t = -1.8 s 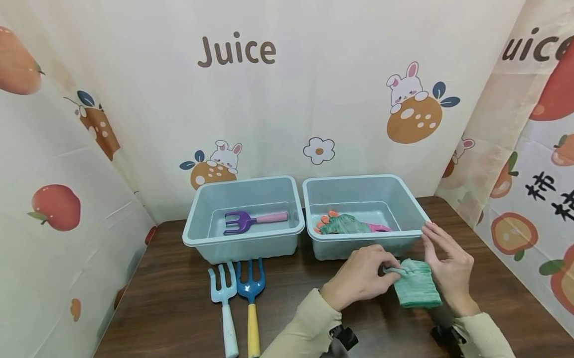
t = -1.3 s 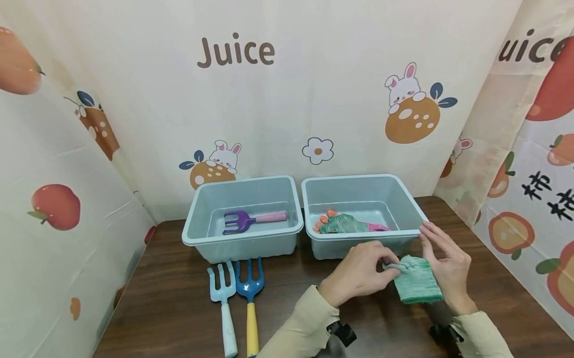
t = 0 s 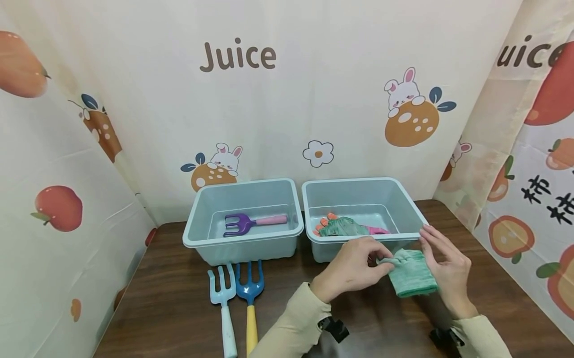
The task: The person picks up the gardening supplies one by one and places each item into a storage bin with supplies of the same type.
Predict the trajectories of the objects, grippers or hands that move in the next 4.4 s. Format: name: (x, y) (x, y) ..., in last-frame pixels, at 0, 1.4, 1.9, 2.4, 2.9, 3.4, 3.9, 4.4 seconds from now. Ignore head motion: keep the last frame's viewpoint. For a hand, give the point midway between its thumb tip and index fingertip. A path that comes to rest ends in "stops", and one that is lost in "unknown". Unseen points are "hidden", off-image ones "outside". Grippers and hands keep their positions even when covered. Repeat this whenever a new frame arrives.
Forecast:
green gardening glove: (409, 271) (406, 262) (407, 258) (405, 252) (402, 247) (398, 242) (393, 234) (390, 229)
left hand: (396, 266) (391, 258) (391, 255) (389, 248) (386, 243) (383, 239) (377, 231) (374, 226)

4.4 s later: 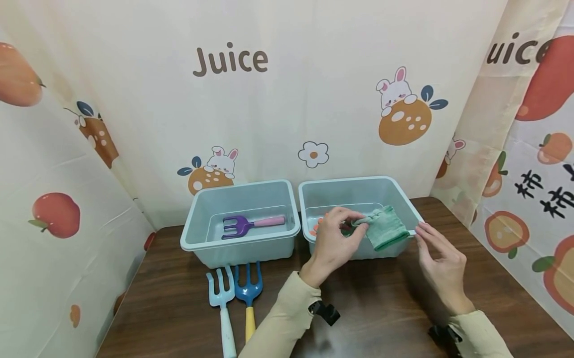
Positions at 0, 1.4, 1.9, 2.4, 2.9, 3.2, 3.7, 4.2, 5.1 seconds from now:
green gardening glove: (382, 227) (369, 212) (366, 210) (360, 211) (340, 225) stops
left hand: (369, 224) (360, 209) (355, 206) (352, 205) (356, 210) (355, 220) (331, 237) (298, 242) (261, 243)

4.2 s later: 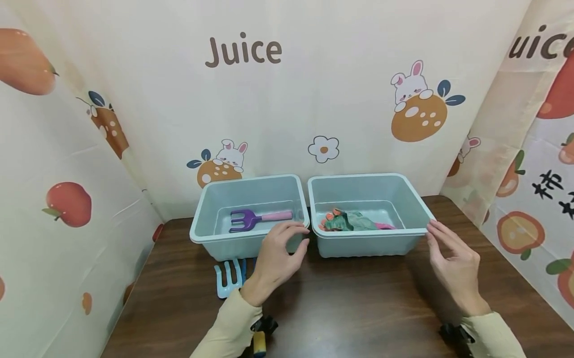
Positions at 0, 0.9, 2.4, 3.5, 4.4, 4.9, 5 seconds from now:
left hand: (309, 238) (271, 239) (248, 250) (245, 276) (241, 293) (242, 299) (242, 300)
right hand: (431, 233) (428, 232) (401, 238) (361, 244) (349, 245) (344, 245) (343, 245)

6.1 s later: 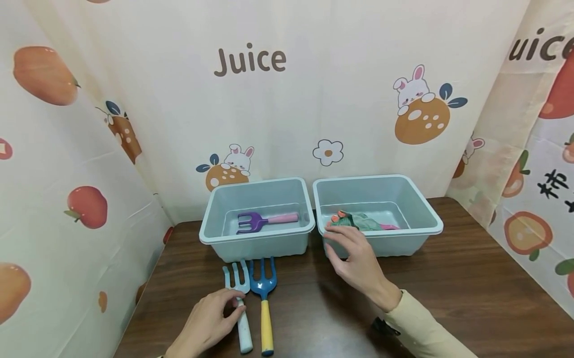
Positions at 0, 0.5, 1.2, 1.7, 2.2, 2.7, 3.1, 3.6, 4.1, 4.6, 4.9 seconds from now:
left hand: (244, 308) (244, 310) (249, 311) (247, 311) (246, 311) (244, 307) (243, 296) (248, 297) stops
right hand: (325, 244) (315, 242) (300, 237) (298, 238) stops

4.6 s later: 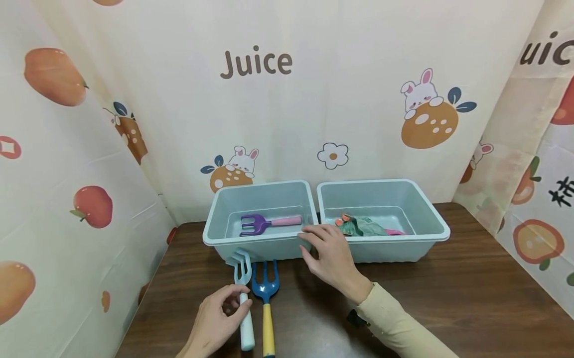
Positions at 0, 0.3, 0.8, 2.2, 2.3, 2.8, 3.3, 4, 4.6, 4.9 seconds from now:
light blue hand fork: (243, 296) (244, 297) (247, 299) (247, 294) (245, 292) (242, 282) (233, 267) (244, 249) (247, 234) (247, 231)
left hand: (249, 299) (251, 300) (253, 303) (253, 299) (253, 297) (247, 286) (239, 269) (249, 250) (253, 234) (251, 230)

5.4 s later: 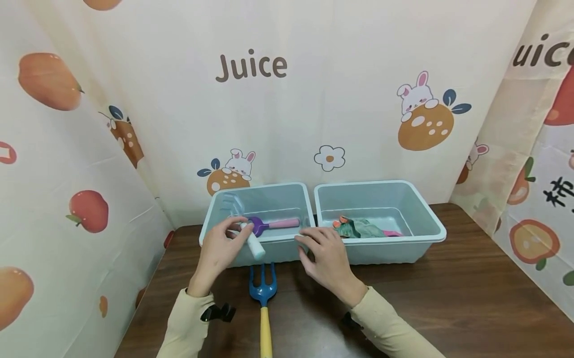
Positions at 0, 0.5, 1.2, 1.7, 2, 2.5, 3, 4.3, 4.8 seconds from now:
left hand: (248, 224) (250, 220) (253, 225) (253, 229) (253, 231) (257, 237) (260, 244) (276, 272) (276, 286)

